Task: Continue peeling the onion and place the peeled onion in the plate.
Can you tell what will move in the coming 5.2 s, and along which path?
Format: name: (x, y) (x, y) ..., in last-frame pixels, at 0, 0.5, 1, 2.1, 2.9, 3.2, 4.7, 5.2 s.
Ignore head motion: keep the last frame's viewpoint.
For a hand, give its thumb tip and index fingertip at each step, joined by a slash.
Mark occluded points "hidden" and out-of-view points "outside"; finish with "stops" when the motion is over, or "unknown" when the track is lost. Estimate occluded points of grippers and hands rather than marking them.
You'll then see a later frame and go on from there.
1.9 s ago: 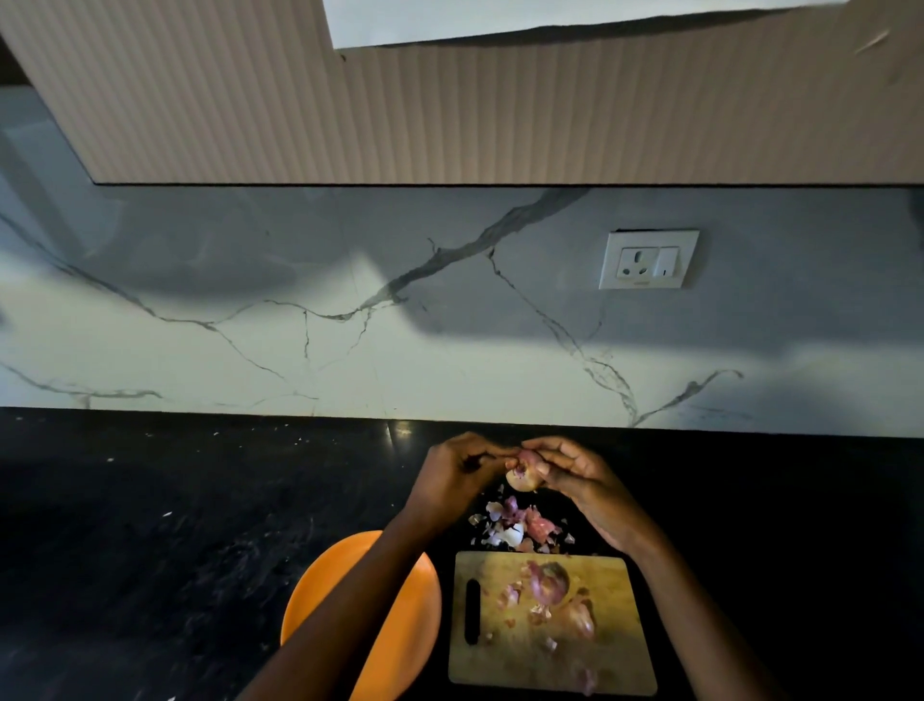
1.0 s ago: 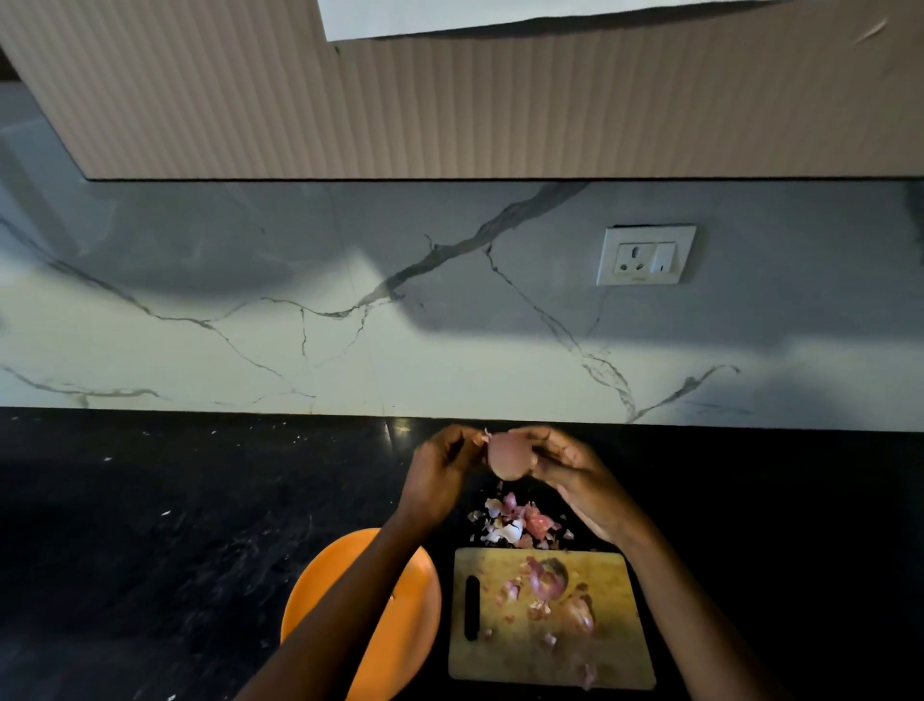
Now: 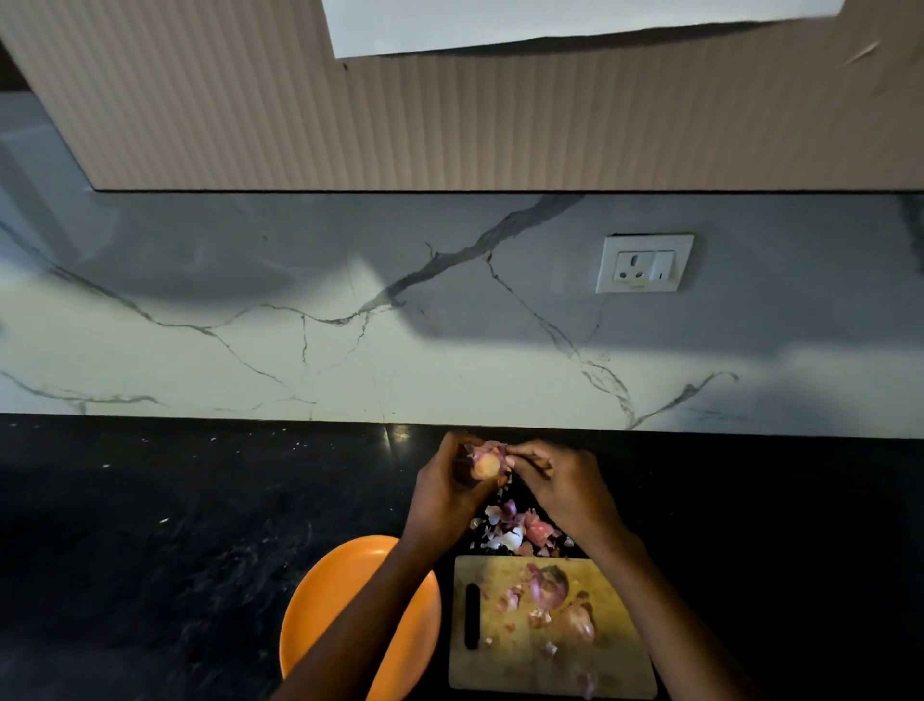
small red onion: (488, 464) (492, 470) (485, 467) (478, 470) (483, 470) (482, 475) (483, 477) (468, 465)
left hand: (501, 480)/(485, 450) (498, 486)/(485, 463) (491, 483)/(477, 456) (484, 487)/(469, 456) (488, 488)/(474, 458) (469, 497)/(470, 462) (470, 499)/(473, 463) (469, 488)/(458, 456)
right hand: (512, 463)/(509, 450) (506, 480)/(510, 471) (505, 474)/(506, 467) (533, 455)/(535, 441) (500, 476)/(505, 457) (509, 471)/(507, 453) (509, 481)/(510, 461) (516, 482)/(514, 468)

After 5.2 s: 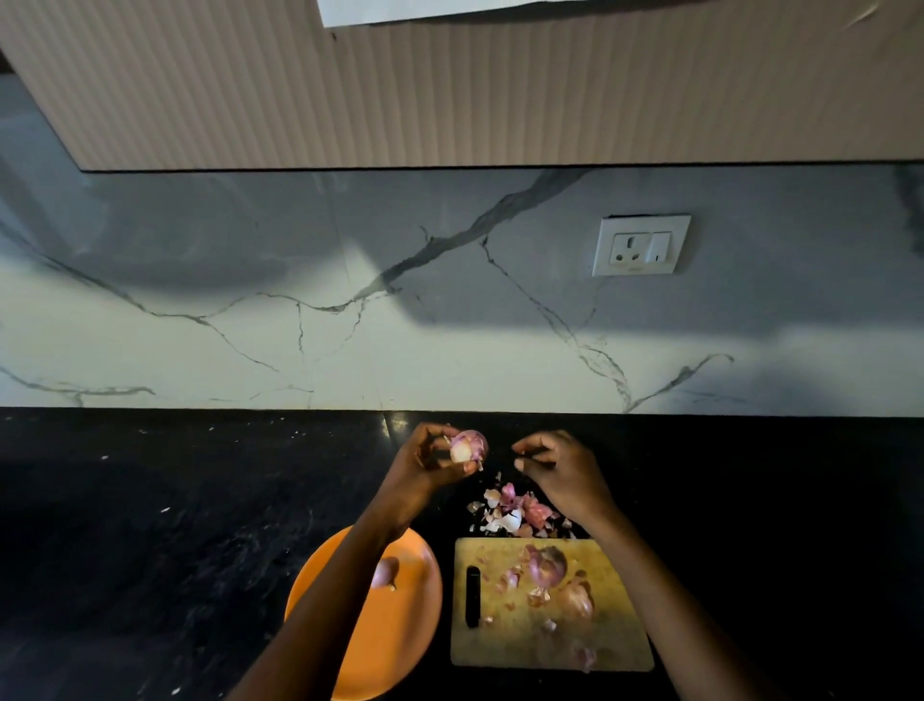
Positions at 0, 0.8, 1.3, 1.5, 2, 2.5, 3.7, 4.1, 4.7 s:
small red onion: (466, 448) (477, 453) (472, 456) (478, 460) (477, 456) (472, 451) (477, 456) (474, 447) (489, 449)
left hand: (467, 471)/(457, 440) (474, 477)/(476, 442) (471, 477)/(477, 445) (477, 481)/(484, 446) (470, 470)/(480, 440) (481, 468)/(483, 440) (489, 481)/(470, 441) (488, 470)/(459, 445) (468, 447)/(473, 450)
right hand: (514, 465)/(512, 451) (506, 440)/(514, 428) (521, 477)/(516, 467) (500, 456)/(495, 439) (493, 459)/(492, 439) (504, 458)/(501, 435) (505, 446)/(497, 436) (498, 449)/(485, 435) (503, 462)/(497, 428)

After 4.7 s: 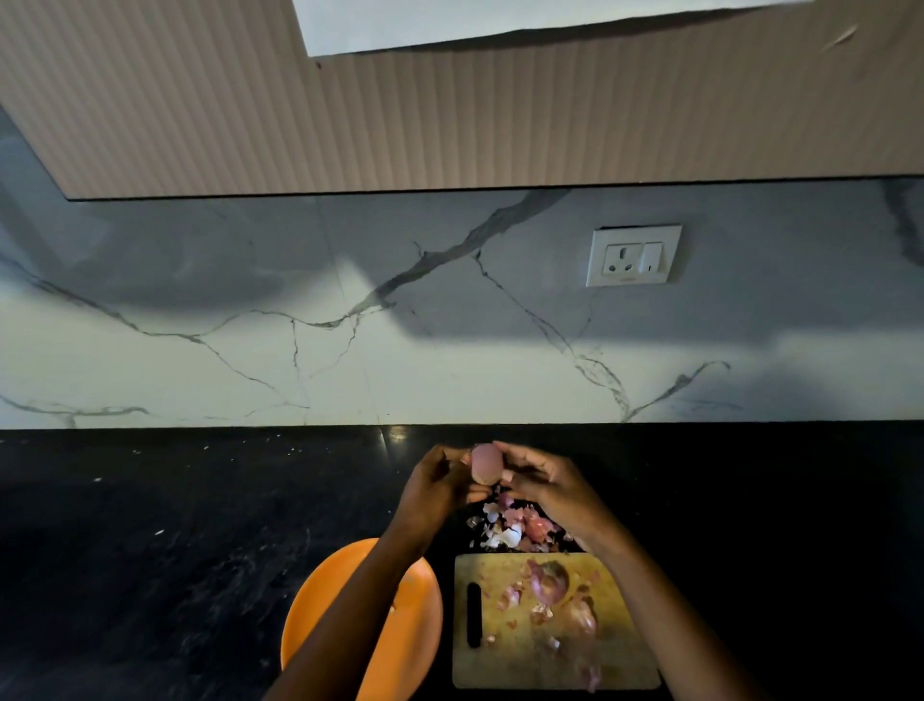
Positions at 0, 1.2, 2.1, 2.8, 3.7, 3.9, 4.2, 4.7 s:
small red onion: (487, 464) (504, 485) (505, 477) (516, 464) (517, 465) (520, 471) (515, 473) (500, 476)
left hand: (466, 462)/(471, 465) (485, 483)/(483, 485) (487, 483)/(479, 478) (486, 451)/(496, 450) (475, 469)/(487, 461) (501, 472)/(507, 462) (500, 480)/(499, 473) (492, 487)/(481, 475)
right hand: (501, 477)/(494, 442) (507, 483)/(494, 460) (505, 475)/(495, 450) (521, 466)/(512, 439) (524, 476)/(521, 447) (525, 480)/(523, 452) (519, 482)/(518, 455) (505, 482)/(502, 454)

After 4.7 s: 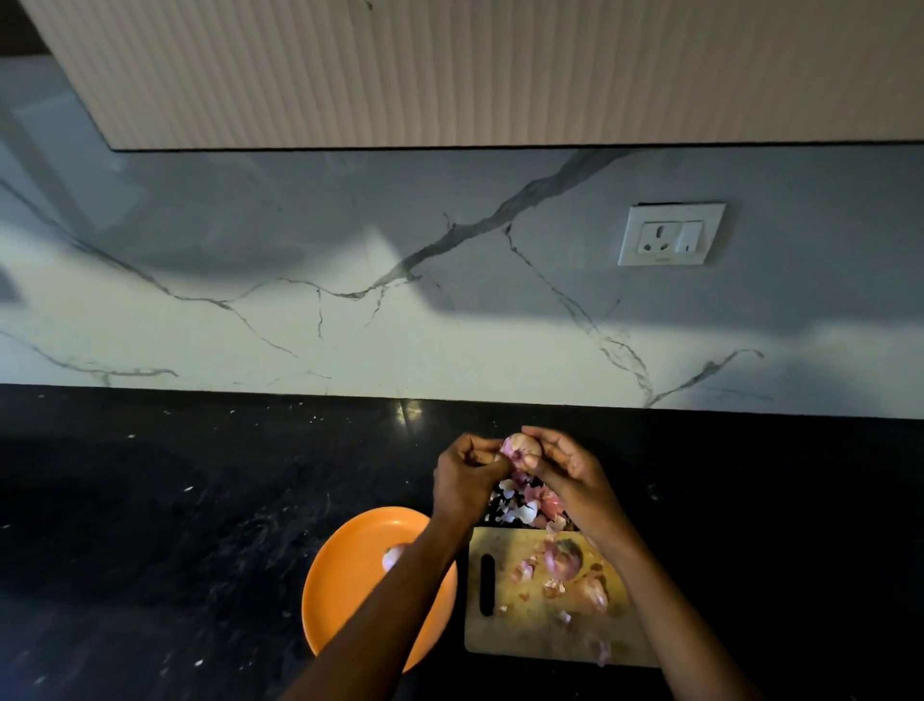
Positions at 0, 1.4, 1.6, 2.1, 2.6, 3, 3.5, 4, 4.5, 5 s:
small red onion: (521, 452) (532, 446) (525, 448) (527, 463) (535, 458) (531, 467) (549, 455) (543, 460) (531, 459) (546, 448)
left hand: (512, 463)/(502, 451) (516, 449)/(515, 439) (514, 455)/(511, 442) (521, 468)/(507, 456) (523, 464)/(520, 449) (511, 460)/(518, 456) (499, 465)/(500, 458) (536, 455)/(535, 445) (512, 451)/(515, 454) (490, 453)/(494, 465)
right hand: (526, 459)/(524, 430) (537, 459)/(539, 431) (541, 453)/(533, 439) (531, 458)/(539, 452) (549, 460)/(533, 436) (537, 464)/(528, 445) (555, 459)/(549, 437) (550, 455)/(545, 442) (538, 457)/(540, 441) (558, 453)/(557, 437)

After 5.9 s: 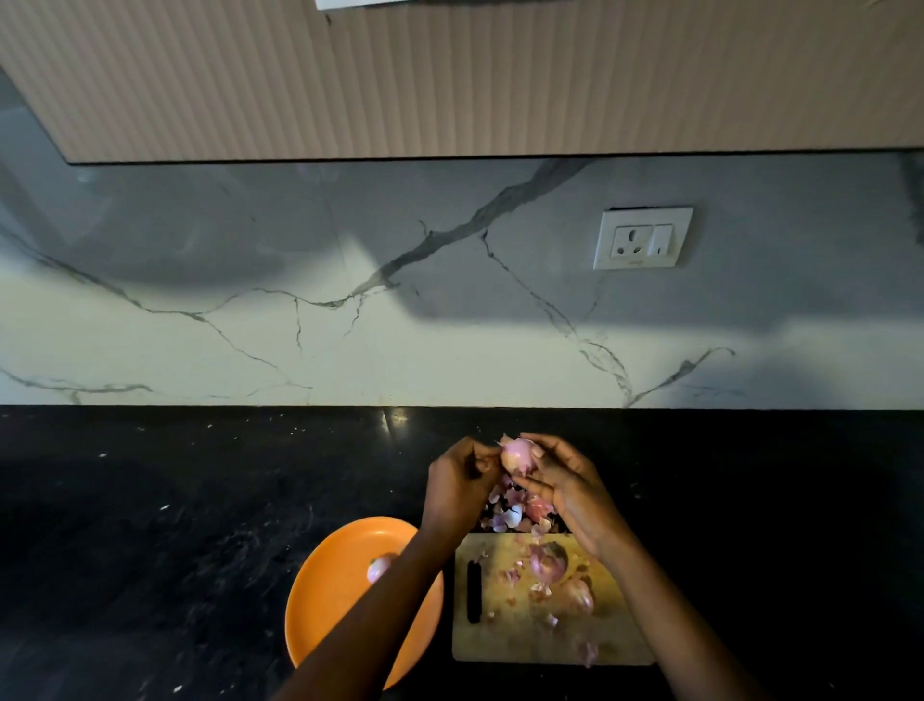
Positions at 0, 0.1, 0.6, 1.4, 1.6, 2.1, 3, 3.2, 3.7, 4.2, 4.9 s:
small red onion: (520, 457) (518, 452) (516, 451) (514, 449) (515, 451) (512, 452) (507, 452) (509, 454) (519, 469) (498, 461) (489, 449)
left hand: (503, 466)/(499, 463) (499, 462)/(499, 457) (507, 468)/(498, 461) (504, 461)/(494, 456) (496, 463)/(494, 459) (494, 460)/(493, 457) (517, 466)/(502, 442) (520, 473)/(507, 443) (519, 485)/(519, 450) (503, 479)/(486, 450) (496, 470)/(479, 439)
right hand: (531, 453)/(520, 442) (527, 450)/(519, 438) (528, 451)/(519, 439) (526, 449)/(517, 434) (526, 449)/(517, 435) (524, 451)/(517, 436) (521, 440)/(508, 427) (529, 433)/(515, 434) (536, 438)/(522, 447) (537, 458)/(529, 450) (511, 453)/(499, 430)

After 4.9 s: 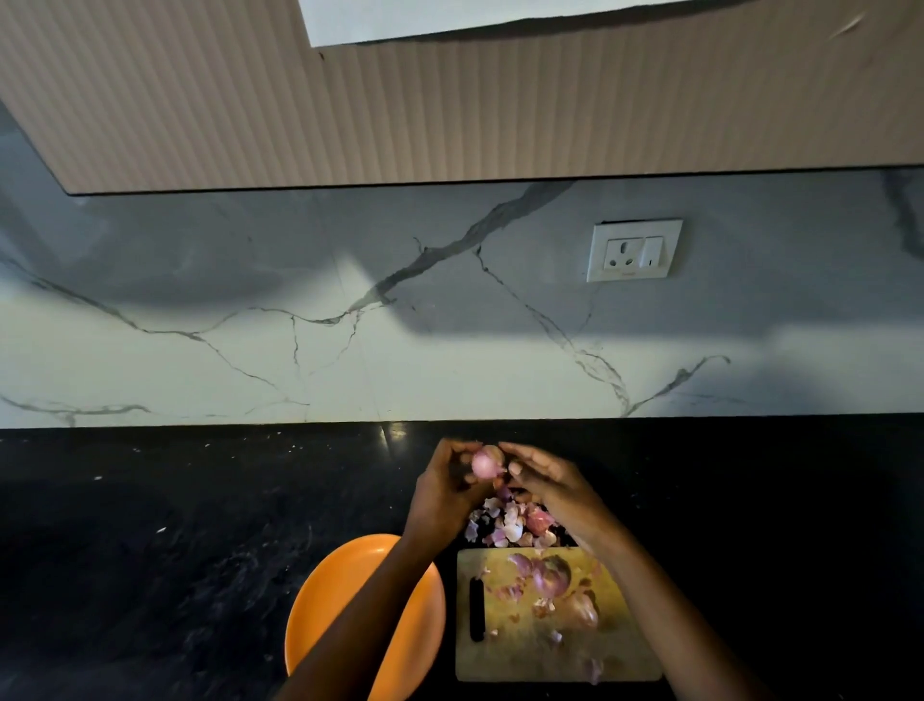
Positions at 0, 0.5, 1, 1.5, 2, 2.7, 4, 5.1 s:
small red onion: (488, 463) (502, 471) (503, 480) (505, 479) (502, 480) (509, 481) (513, 463) (508, 469)
left hand: (496, 484)/(478, 453) (493, 466)/(493, 456) (491, 478)/(492, 473) (494, 471)/(491, 471) (487, 476)/(493, 472) (490, 473)/(498, 463) (470, 453)/(470, 454) (460, 467)/(461, 472)
right hand: (510, 466)/(497, 444) (515, 462)/(501, 441) (514, 470)/(500, 451) (513, 467)/(498, 449) (512, 467)/(498, 449) (521, 468)/(508, 451) (514, 484)/(520, 447) (509, 492)/(508, 453)

